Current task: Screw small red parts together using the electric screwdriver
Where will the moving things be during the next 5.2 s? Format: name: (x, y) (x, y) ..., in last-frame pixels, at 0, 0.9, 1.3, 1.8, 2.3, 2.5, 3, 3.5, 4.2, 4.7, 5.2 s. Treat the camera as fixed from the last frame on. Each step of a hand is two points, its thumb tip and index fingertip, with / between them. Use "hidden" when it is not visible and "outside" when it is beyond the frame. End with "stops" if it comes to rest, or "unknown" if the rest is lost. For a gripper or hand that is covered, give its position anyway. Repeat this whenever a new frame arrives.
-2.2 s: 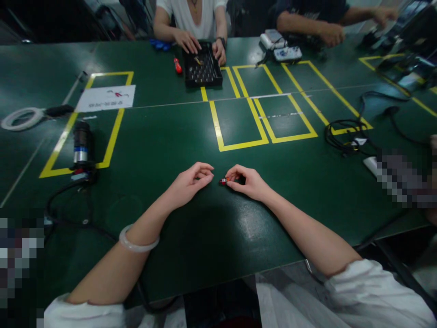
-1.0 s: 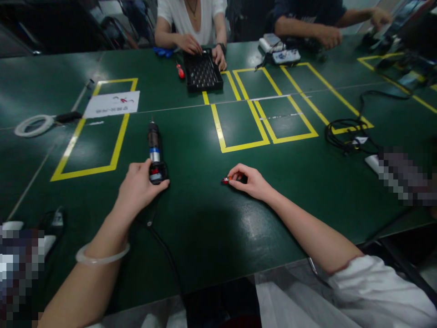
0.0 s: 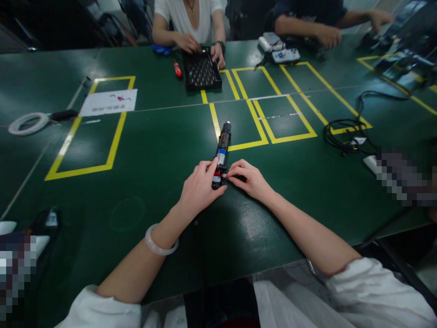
black and blue electric screwdriver: (223, 151) (219, 149) (166, 150) (88, 150) stops
small red part: (224, 176) (218, 176) (166, 174) (94, 170) (139, 159) (159, 154) (223, 182) stops
left hand: (223, 186)/(218, 159) (221, 177)/(217, 156) (174, 172)/(164, 155) (109, 166)/(90, 157) unknown
right hand: (230, 179)/(226, 179) (234, 177)/(227, 176) (233, 177)/(227, 179) (232, 178)/(227, 180) (231, 178)/(225, 180) (230, 179)/(226, 180) (224, 190)/(224, 183) (224, 183)/(226, 179) stops

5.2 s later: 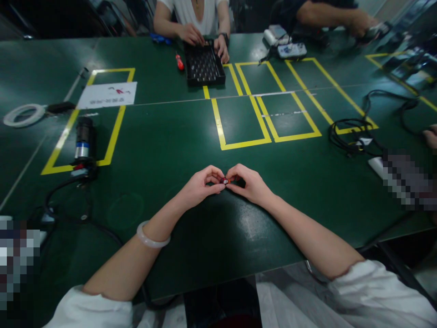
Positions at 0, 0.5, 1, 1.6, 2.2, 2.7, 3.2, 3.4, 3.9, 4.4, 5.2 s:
black and blue electric screwdriver: (83, 144) (83, 144) (83, 144) (83, 144) (83, 144) (83, 144) (102, 146) (146, 146) (220, 151) (221, 152) (212, 154)
small red part: (225, 181) (225, 181) (225, 182) (225, 179) (225, 181) (225, 181) (224, 180) (224, 179) (229, 174) (225, 175) (206, 179)
left hand: (227, 187)/(223, 179) (226, 187)/(222, 179) (226, 188)/(224, 180) (222, 175)/(224, 181) (227, 185)/(224, 181) (116, 160)/(96, 148) (127, 174)/(120, 171) (164, 174)/(147, 157) (225, 185)/(218, 159) (226, 185)/(219, 159) (210, 179)/(203, 157)
right hand: (227, 185)/(228, 182) (228, 185)/(228, 183) (226, 186)/(228, 181) (228, 179)/(228, 179) (227, 185)/(227, 180) (229, 185)/(227, 179) (228, 183)/(226, 178) (228, 182)/(226, 177) (232, 177)/(232, 176) (231, 178)/(227, 177) (230, 185)/(222, 176)

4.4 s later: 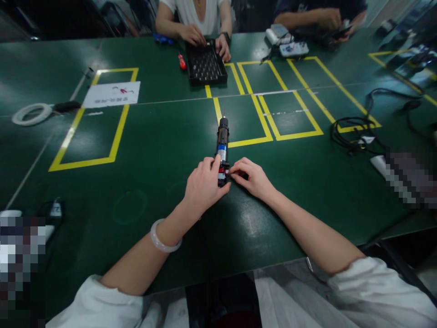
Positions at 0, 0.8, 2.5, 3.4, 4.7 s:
black and blue electric screwdriver: (223, 148) (214, 150) (94, 143) stops
small red part: (227, 172) (207, 175) (168, 159) (227, 178) (225, 179)
left hand: (227, 182)/(221, 157) (212, 176)/(205, 155) (168, 157)/(168, 156) (227, 179)/(225, 180) (226, 185)/(222, 178)
right hand: (233, 175)/(229, 174) (231, 182)/(223, 173) stops

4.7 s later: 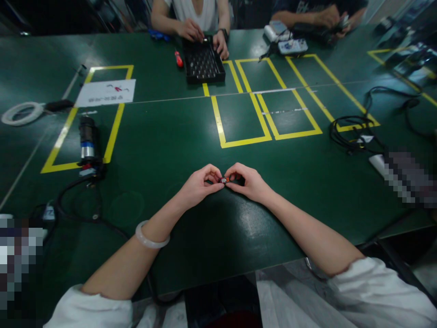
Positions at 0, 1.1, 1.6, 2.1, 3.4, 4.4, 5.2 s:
black and blue electric screwdriver: (87, 145) (87, 145) hidden hidden (219, 148) (117, 139) (86, 138)
small red part: (223, 180) (225, 180) (225, 180) (224, 180) (218, 173) (122, 161) (144, 147)
left hand: (225, 186)/(221, 179) (121, 160)/(97, 146) unknown

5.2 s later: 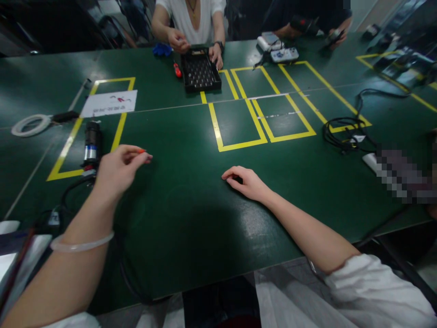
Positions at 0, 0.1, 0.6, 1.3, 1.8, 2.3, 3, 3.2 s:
small red part: (145, 153) (179, 158) (222, 181) stops
left hand: (147, 156)/(144, 153) (178, 160)/(181, 156) (218, 178)/(223, 174) (221, 185)/(220, 183) stops
right hand: (229, 181)/(223, 180) (228, 181)/(223, 180) (222, 187)/(223, 182) stops

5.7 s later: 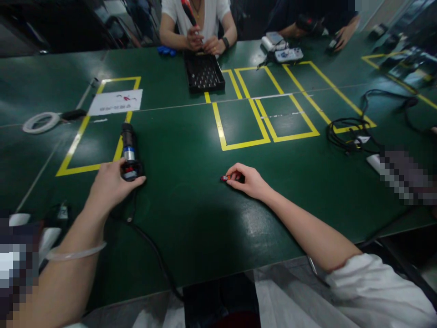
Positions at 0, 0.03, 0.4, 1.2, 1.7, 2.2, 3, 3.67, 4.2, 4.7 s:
black and blue electric screwdriver: (134, 149) (135, 149) (194, 153) (211, 153) (210, 153) (199, 152) (99, 150) stops
small red part: (225, 179) (224, 179) (226, 176) (223, 175) (221, 175) (198, 177) (105, 167) (166, 155) (225, 179) (223, 178)

